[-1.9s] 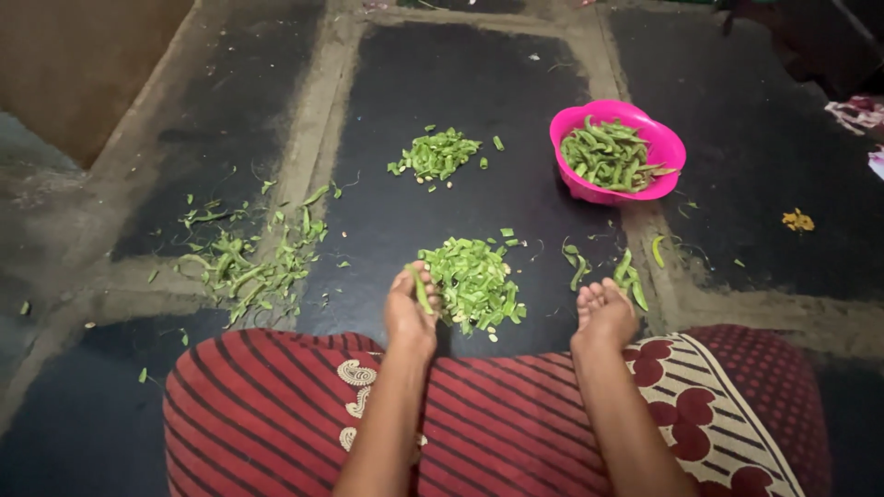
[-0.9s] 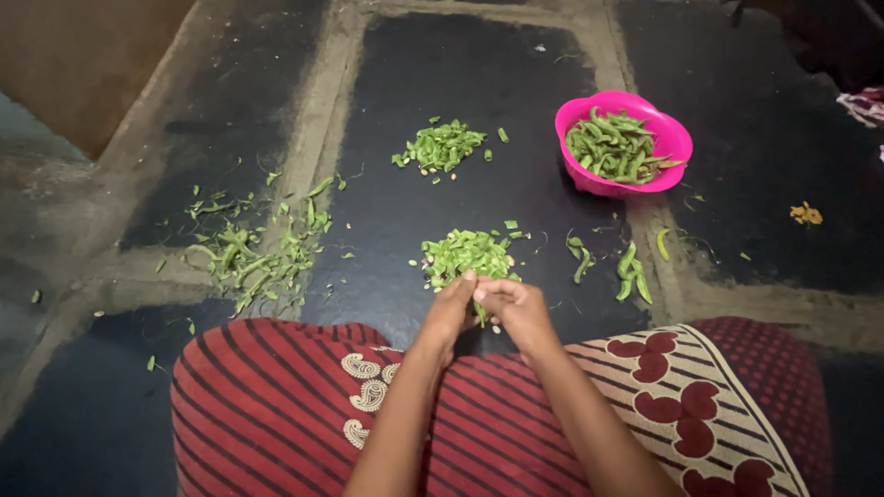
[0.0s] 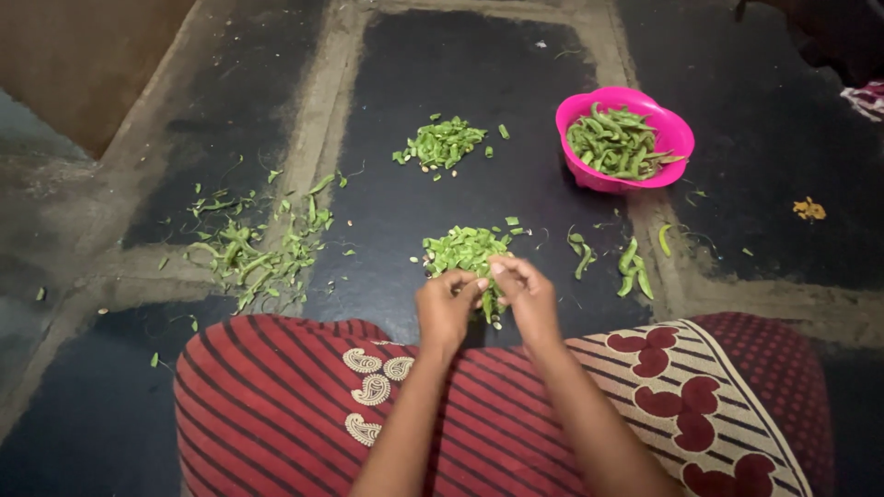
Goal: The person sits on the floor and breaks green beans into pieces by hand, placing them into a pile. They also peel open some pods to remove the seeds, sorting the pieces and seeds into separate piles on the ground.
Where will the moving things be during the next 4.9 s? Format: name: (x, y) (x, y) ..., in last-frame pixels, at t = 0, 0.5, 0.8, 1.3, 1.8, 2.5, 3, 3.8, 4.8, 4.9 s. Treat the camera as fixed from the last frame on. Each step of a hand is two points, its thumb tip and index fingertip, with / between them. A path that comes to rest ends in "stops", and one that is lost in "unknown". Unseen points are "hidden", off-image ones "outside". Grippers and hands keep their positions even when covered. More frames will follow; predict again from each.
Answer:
green bean pod: (489, 294) (498, 306) (498, 291) (498, 287) (442, 299) (466, 293) (420, 278) (482, 283) (472, 276) (471, 275)
left hand: (482, 280)/(481, 280) (495, 285)/(496, 287) (487, 273)/(491, 270) (499, 284)/(503, 274) (420, 257)/(432, 252) (460, 261)/(473, 256) (412, 265)/(421, 259) (481, 267)/(467, 279) (472, 276)/(461, 273) (476, 276)/(466, 279)
right hand: (496, 272)/(490, 265) (503, 274)/(497, 276) (519, 264)/(511, 267) (506, 264)/(503, 262) (460, 306)/(461, 306) (470, 290)/(465, 293) (474, 296)/(465, 294) (491, 282)/(481, 269) (497, 277)/(491, 274) (492, 279)/(488, 277)

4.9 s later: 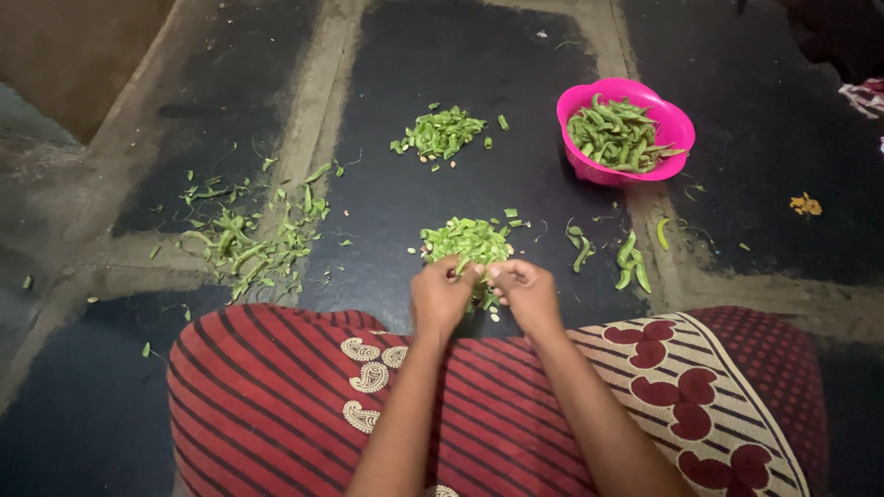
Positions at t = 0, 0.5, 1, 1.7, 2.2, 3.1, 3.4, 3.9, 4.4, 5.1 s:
green bean pod: (471, 268) (442, 255) (476, 275) (458, 269) (466, 269) (474, 274) (479, 279) (450, 268) (462, 272) (463, 268)
left hand: (476, 268)/(466, 271) (461, 249)/(447, 253) (472, 281)/(474, 271) (470, 272)/(471, 272) (473, 272)/(471, 270) (472, 277)/(468, 277) (478, 276)/(483, 275) (466, 269)/(470, 269) (475, 276)/(469, 276) (483, 269)/(485, 271)
right hand: (492, 272)/(488, 270) (496, 273)/(490, 264) (490, 280)/(489, 268) (497, 265)/(495, 252) (485, 277)/(479, 261) (483, 280)/(483, 272) (494, 267)/(489, 267) (496, 266)/(492, 253) (479, 275)/(473, 267) (493, 271)/(489, 266)

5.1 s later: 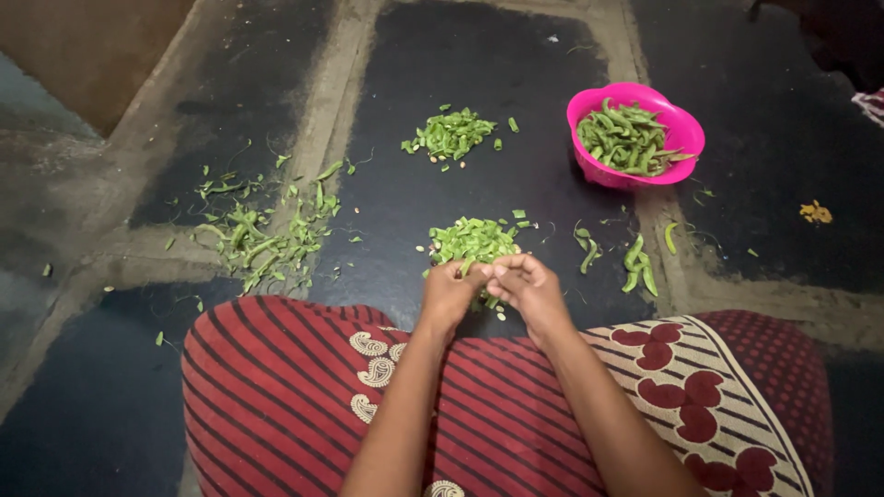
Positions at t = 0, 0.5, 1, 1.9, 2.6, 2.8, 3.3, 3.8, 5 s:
green bean pod: (470, 266) (473, 270) (450, 264) (470, 266) (410, 260) (393, 256) hidden hidden hidden
curved dark green bean pod: (590, 253) (590, 253) (590, 253) (590, 253) (590, 253) (590, 253) (590, 253) (590, 253) (498, 278)
left hand: (490, 268)/(492, 270) (477, 273)/(482, 272) (462, 265)/(470, 268) (483, 266)/(481, 276) (423, 255)/(434, 263) (402, 248)/(418, 255) (391, 251)/(409, 262) (430, 255)/(446, 257) (485, 264)/(491, 293)
right hand: (499, 270)/(496, 265) (491, 274)/(487, 268) (509, 269)/(501, 241) (496, 275)/(495, 271) (479, 277)/(476, 274) (512, 263)/(508, 258) (526, 271)/(521, 258) (556, 235)/(550, 226) (507, 286)/(506, 266)

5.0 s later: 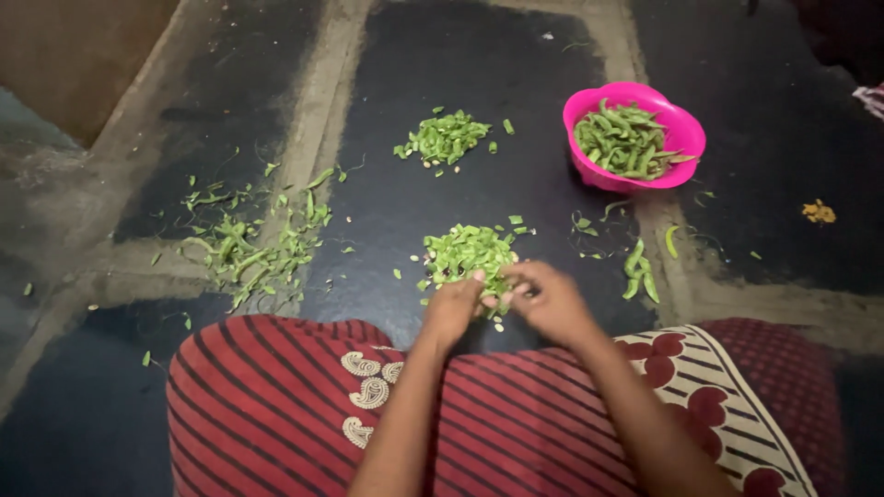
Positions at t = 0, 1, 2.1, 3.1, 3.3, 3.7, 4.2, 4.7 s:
curved dark green bean pod: (495, 291) (475, 287) (480, 296) (477, 295) (459, 291) (478, 290) (469, 294) (466, 293)
left hand: (481, 275)/(488, 304) (470, 292)/(482, 287) (483, 294)/(483, 294) (471, 291)/(477, 294) (464, 283)/(466, 287) (471, 286)/(471, 284) (469, 277)/(468, 277) (474, 292)/(470, 279)
right hand: (504, 298)/(502, 277) (509, 273)/(502, 260) (537, 272)/(533, 263) (494, 289)/(490, 283) (510, 272)/(508, 259) (493, 290)/(486, 277) (476, 321)/(473, 317) (514, 275)/(510, 254)

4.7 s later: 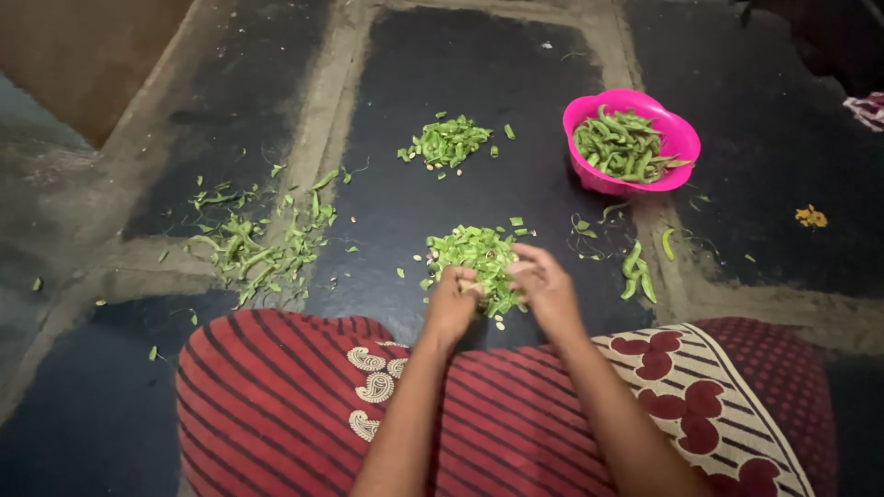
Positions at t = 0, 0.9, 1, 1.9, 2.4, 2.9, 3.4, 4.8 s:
curved dark green bean pod: (471, 287) (491, 289) (483, 289) (472, 285) (482, 290) (483, 290) hidden hidden
light green bean pod: (631, 258) (631, 258) (631, 258) (631, 258) (631, 258) (631, 258) (631, 258) (605, 215)
left hand: (478, 288)/(474, 276) (487, 286)/(493, 291) (478, 289)/(488, 290) (477, 281)/(478, 275) (472, 290)/(470, 277) (475, 293)/(474, 281) (453, 282)/(453, 274) (408, 232)/(410, 233)
right hand: (518, 271)/(514, 250) (505, 284)/(502, 281) (500, 286)/(495, 284) (518, 262)/(516, 243) (497, 297)/(492, 285) (487, 295)/(489, 292) (498, 268)/(497, 265) (619, 243)/(615, 234)

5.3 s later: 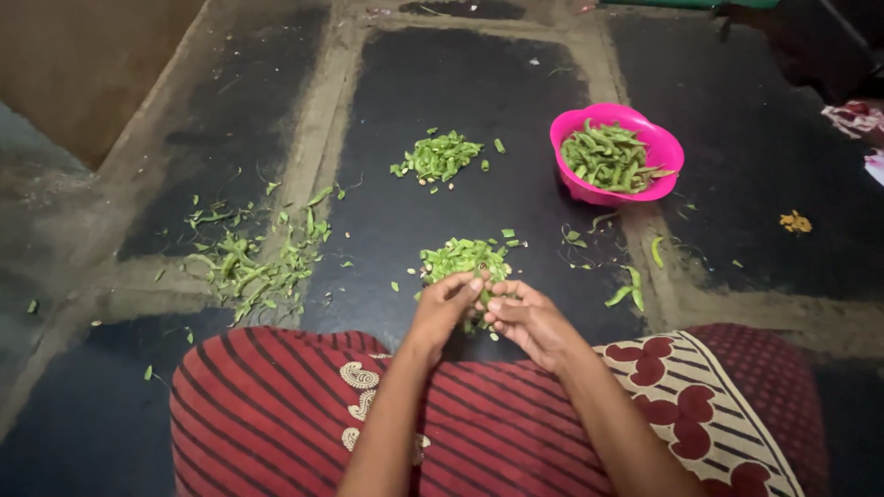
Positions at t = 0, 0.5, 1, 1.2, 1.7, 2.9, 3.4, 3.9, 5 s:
light green bean pod: (486, 291) (484, 294) (487, 312) (489, 303) (464, 301) (482, 302) (486, 300) (482, 295) (481, 284)
left hand: (480, 284)/(487, 276) (471, 299)/(472, 288) (483, 309)/(482, 308) (483, 293)/(487, 307) (454, 277)/(469, 280) (475, 287)/(484, 300) (475, 303)/(485, 301) (477, 292)/(487, 294) (470, 280)/(465, 288)
right hand: (495, 304)/(494, 291) (504, 292)/(497, 270) (495, 306)/(496, 306) (494, 298)/(495, 296) (472, 299)/(469, 300) (491, 293)/(487, 296) (494, 294)/(489, 297) (501, 287)/(494, 291) (486, 298)/(483, 283)

